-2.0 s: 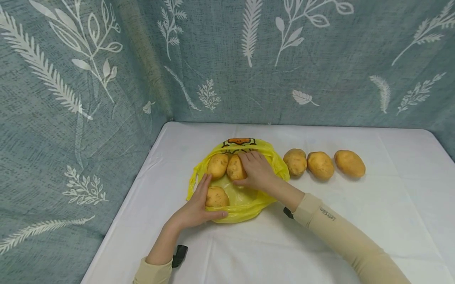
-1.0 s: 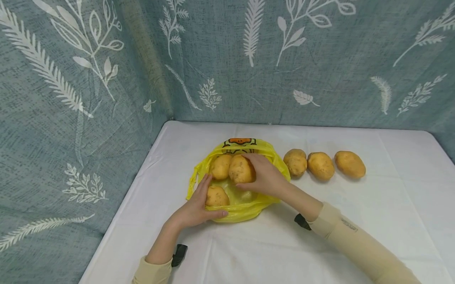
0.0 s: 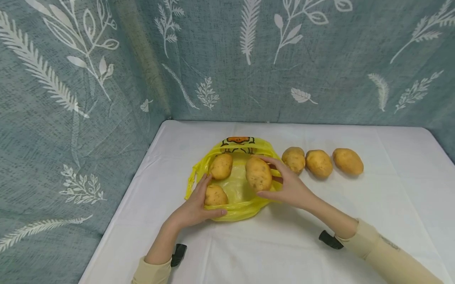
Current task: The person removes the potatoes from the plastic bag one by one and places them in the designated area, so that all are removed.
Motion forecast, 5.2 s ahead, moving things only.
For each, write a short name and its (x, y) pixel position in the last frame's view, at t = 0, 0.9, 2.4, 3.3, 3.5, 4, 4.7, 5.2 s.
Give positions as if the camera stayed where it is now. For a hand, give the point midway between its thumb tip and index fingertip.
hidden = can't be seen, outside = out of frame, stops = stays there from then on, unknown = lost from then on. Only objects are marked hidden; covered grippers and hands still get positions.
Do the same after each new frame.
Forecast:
speckled yellow potato: (259, 174) (290, 173) (359, 158) (383, 160) (383, 164) (379, 166) (377, 166) (374, 167)
right hand: (249, 173) (282, 173) (349, 159) (371, 157) (370, 160) (364, 164) (360, 163) (362, 158)

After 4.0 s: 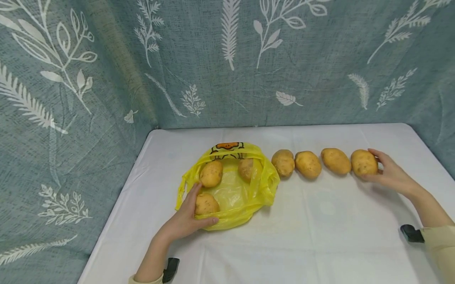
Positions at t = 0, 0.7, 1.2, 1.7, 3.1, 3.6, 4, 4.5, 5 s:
right hand: (351, 162) (347, 161) (348, 156) (339, 148) (272, 155) (253, 161) (239, 164) (223, 169) (211, 171)

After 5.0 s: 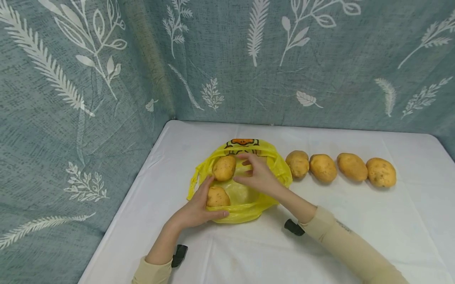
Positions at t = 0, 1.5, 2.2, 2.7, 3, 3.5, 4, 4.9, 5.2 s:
round golden potato: (224, 168) (224, 168) (226, 168) (232, 168) (237, 168) (247, 167) (267, 169) (305, 181) (308, 186)
right hand: (226, 166) (214, 165) (218, 165) (221, 165) (227, 165) (239, 164) (259, 168) (295, 179) (298, 184)

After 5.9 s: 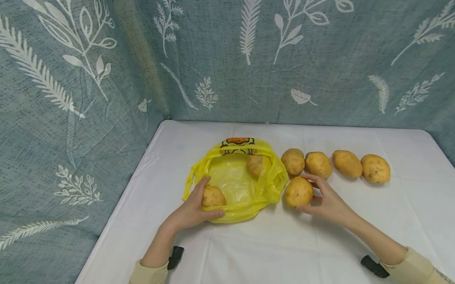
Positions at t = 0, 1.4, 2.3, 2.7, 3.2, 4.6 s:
right hand: (288, 189) (286, 192) (282, 193) (281, 193) (283, 191) (246, 164)

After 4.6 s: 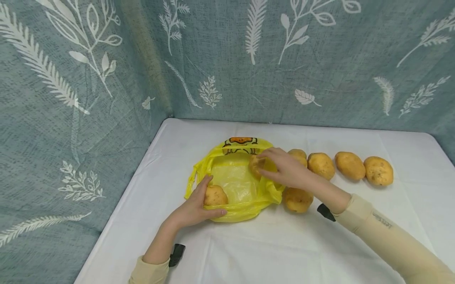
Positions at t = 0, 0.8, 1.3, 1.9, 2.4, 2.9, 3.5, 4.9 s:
oval tan potato: (258, 166) (259, 163) (258, 164) (257, 163) (258, 158) (265, 156) (275, 160) (316, 174)
right hand: (248, 164) (247, 160) (247, 164) (245, 162) (246, 155) (254, 152) (264, 155) (302, 168)

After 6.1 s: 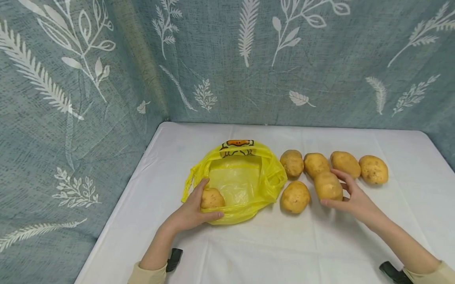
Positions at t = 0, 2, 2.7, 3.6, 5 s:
oval tan potato: (328, 189) (324, 198) stops
right hand: (316, 182) (311, 192) (316, 180) (263, 173) (208, 189)

